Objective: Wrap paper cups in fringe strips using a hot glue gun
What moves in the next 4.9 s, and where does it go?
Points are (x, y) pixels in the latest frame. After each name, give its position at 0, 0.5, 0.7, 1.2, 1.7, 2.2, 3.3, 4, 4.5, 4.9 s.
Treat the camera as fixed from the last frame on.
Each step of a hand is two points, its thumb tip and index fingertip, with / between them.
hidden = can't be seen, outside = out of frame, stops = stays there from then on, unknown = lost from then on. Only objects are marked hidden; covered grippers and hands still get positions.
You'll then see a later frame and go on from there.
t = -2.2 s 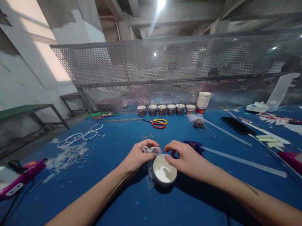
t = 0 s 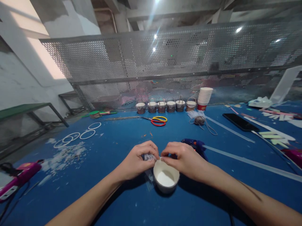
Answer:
white-lined paper cup: (166, 175) (167, 170) (166, 170) (166, 172) (166, 172) (165, 173) (166, 172) (165, 166) stops
translucent white fringe strip: (150, 162) (151, 160) (151, 160) (150, 160) (149, 161) (148, 162) (147, 157) (149, 153) (151, 151) (151, 149)
left hand: (155, 160)/(158, 164) (157, 157)/(160, 158) (157, 157)/(160, 159) (155, 158)/(158, 162) (153, 157)/(157, 161) (154, 159)/(156, 165) (152, 145)/(150, 140) (153, 142)/(151, 136) (151, 151)/(150, 151) (152, 146)/(147, 143)
right hand: (162, 158)/(161, 160) (170, 154)/(169, 159) (168, 155)/(167, 160) (163, 155)/(162, 157) (164, 156)/(162, 159) (158, 158)/(158, 161) (170, 159)/(161, 157) (155, 150)/(157, 146) (162, 141)/(163, 147) (164, 140)/(164, 147)

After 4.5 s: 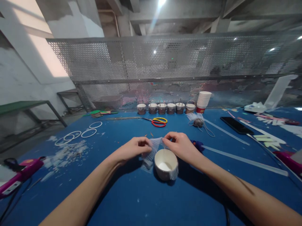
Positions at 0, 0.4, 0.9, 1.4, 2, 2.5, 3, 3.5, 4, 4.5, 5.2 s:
blue hot glue gun: (196, 146) (196, 146) (196, 146) (196, 146) (195, 147) (209, 158) (185, 167) (182, 169) (180, 174) stops
left hand: (153, 150)/(152, 150) (154, 145)/(149, 142) (164, 146)/(159, 144) (164, 148)/(160, 142) (164, 149)/(155, 146) (165, 148)/(155, 147) stops
right hand: (163, 140)/(164, 146) (165, 139)/(165, 147) (165, 141)/(164, 149) (203, 164)/(216, 182) (192, 151)/(192, 154) (198, 165)/(195, 166) (180, 170)/(188, 180) (179, 171)/(187, 181) (179, 176)/(184, 183) stops

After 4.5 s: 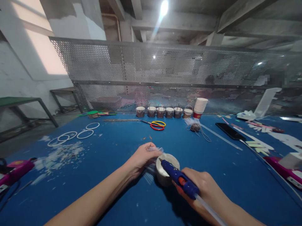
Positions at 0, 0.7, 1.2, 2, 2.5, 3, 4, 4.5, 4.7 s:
blue hot glue gun: (180, 179) (180, 179) (198, 173) (196, 152) (194, 169) (184, 167) (185, 172) (206, 154) (194, 153)
right hand: (179, 181)/(181, 187) (180, 181)/(183, 188) (187, 174)/(194, 187) (189, 153)/(189, 162) (185, 176)/(191, 187) (177, 174)/(188, 186) (178, 176)/(183, 187) (195, 154)/(193, 167) (189, 153)/(190, 161)

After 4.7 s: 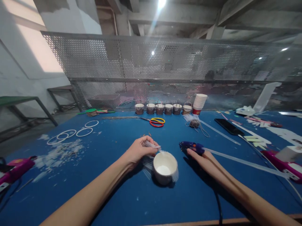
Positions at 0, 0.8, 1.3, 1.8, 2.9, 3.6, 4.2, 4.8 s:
left hand: (160, 151)/(152, 147) (158, 154)/(150, 150) (156, 154)/(149, 150) (156, 156)/(150, 152) (151, 158)/(158, 147) (157, 149)/(157, 151) (156, 152)/(154, 153) (155, 154)/(155, 154)
right hand: (187, 149)/(188, 157) (172, 151)/(168, 154) (159, 154)/(158, 156) (159, 154)/(158, 157) (170, 151)/(166, 154) (166, 148)/(163, 153) (162, 151)/(160, 155) (160, 151)/(161, 155)

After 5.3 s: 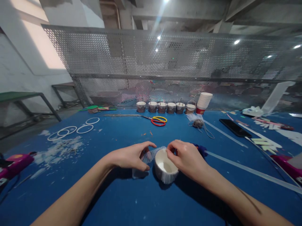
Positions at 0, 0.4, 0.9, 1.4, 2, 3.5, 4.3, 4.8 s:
translucent white fringe strip: (148, 157) (146, 147) (149, 154) (149, 153) (149, 153) (150, 153) (151, 153) (151, 149)
left hand: (148, 170)/(157, 150) (150, 146)/(153, 139) (157, 153)/(153, 152) (158, 153)/(152, 151) (157, 153)/(152, 151) (156, 155)/(155, 147) (147, 173)/(156, 141) (153, 151)/(149, 150)
right hand: (170, 150)/(168, 154) (169, 151)/(165, 151) (166, 147)/(163, 151) (164, 149)/(161, 153) (162, 150)/(160, 154) (182, 178)/(172, 176) (205, 164)/(202, 158) (190, 154)/(193, 161)

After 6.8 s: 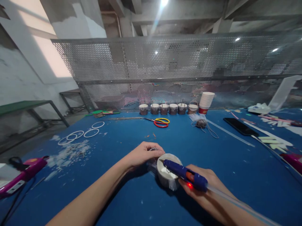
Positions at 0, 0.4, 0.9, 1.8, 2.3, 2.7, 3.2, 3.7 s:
blue hot glue gun: (187, 175) (187, 179) (188, 179) (186, 181) (186, 180) (189, 178) (216, 157) (204, 150)
left hand: (166, 153)/(163, 158) (166, 153)/(164, 157) (167, 154)/(165, 158) (168, 155)/(166, 159) (169, 154)/(166, 159) (168, 155)/(166, 159) (167, 154)/(166, 158) (159, 159)/(162, 157)
right hand: (182, 178)/(185, 186) (181, 182)/(184, 188) (183, 182)/(186, 191) (183, 182)/(187, 191) (182, 183)/(187, 191) (182, 184)/(188, 193) (205, 160)/(203, 173) (206, 159)/(208, 161)

